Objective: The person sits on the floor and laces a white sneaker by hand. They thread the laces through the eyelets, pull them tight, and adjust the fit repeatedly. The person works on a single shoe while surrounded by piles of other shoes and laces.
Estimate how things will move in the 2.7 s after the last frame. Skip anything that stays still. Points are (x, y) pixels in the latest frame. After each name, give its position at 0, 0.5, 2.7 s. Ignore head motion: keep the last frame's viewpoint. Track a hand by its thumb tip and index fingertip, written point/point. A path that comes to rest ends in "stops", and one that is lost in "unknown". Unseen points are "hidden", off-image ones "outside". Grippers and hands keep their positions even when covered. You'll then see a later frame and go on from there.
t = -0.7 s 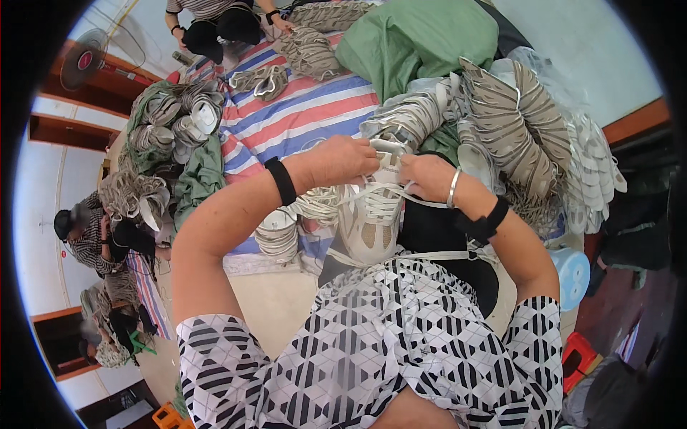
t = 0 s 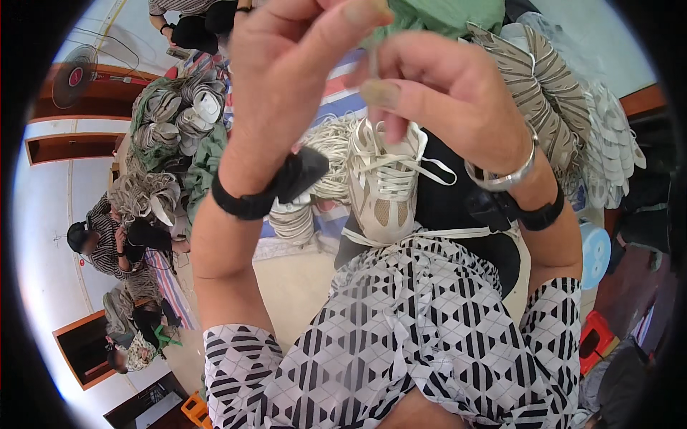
white shoelace: (386, 161) (400, 168) (389, 166)
left hand: (362, 8)/(384, 20) (383, 125)/(388, 112) (307, 146)/(316, 144)
right hand: (379, 84)/(382, 103) (431, 157)/(442, 151) (418, 156)/(422, 160)

